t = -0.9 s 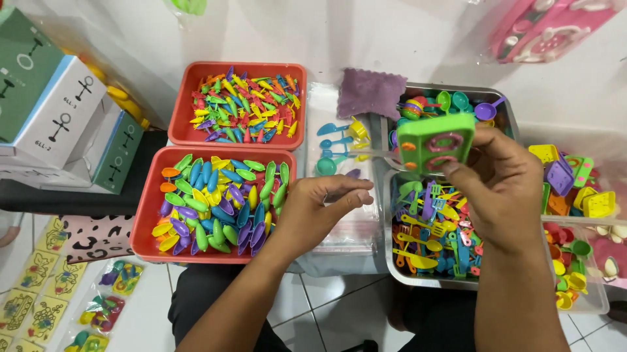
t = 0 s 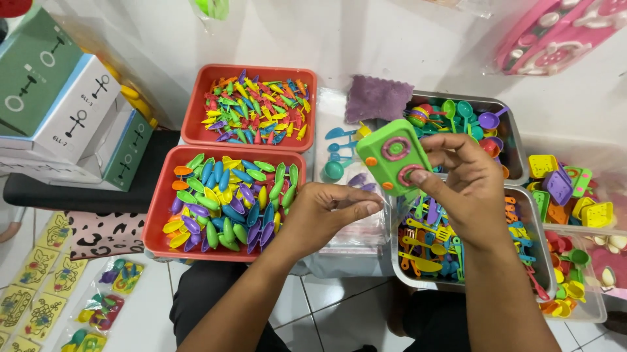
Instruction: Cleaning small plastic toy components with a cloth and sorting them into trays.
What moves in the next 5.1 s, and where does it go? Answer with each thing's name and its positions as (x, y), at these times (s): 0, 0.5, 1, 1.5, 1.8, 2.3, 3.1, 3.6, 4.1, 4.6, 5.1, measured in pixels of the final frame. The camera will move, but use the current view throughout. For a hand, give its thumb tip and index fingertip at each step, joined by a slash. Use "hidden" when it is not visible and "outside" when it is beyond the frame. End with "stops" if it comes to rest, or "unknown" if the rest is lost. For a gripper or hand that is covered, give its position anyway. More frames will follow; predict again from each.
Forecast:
green toy stove: (394, 156) (400, 160) (394, 170) (388, 181) (378, 191) (375, 197) (368, 201) (363, 192) (369, 193) (372, 198) (364, 194)
clear plastic bag: (377, 203) (375, 201) (374, 202) (363, 202) (365, 199) (368, 186) (365, 186) (367, 175) (376, 179) (390, 160) (385, 161)
left hand: (372, 209)/(377, 204) (371, 207)/(376, 195) (372, 207)/(378, 198) (367, 204)/(374, 198) (367, 201)/(373, 199) (368, 203)/(369, 205) (366, 198)/(375, 181) (353, 179)/(365, 164) (353, 185)/(363, 177) (363, 201)/(367, 172) (361, 192)/(369, 176)
right hand: (415, 179)/(427, 144) (422, 172)/(425, 141) (418, 173)/(413, 146) (409, 183)/(403, 159) (400, 190)/(392, 167) (374, 212)/(373, 177) (375, 210)/(385, 174) (392, 178)/(389, 173) (396, 185)/(392, 176) (401, 187)/(400, 179) (400, 182)/(400, 174)

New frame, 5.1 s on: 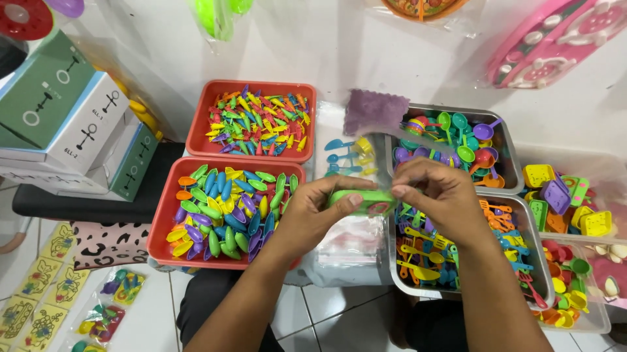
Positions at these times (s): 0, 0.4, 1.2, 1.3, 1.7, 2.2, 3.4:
green toy stove: (362, 202) (364, 202) (357, 222) (360, 225) (361, 229) (379, 211) (344, 278)
clear plastic bag: (382, 171) (384, 181) (377, 169) (377, 169) (369, 171) (397, 155) (342, 210)
left hand: (359, 200)/(367, 185) (357, 198)/(367, 190) (358, 176)/(371, 166) (360, 175)/(371, 166) (355, 175)/(364, 155) (381, 198)/(386, 187) (336, 169)/(343, 157)
right hand: (396, 191)/(396, 183) (392, 200)/(393, 191) (383, 214)/(383, 210) (383, 217)/(381, 208) (389, 219)/(387, 199) (407, 198)/(404, 188) (365, 266)/(351, 253)

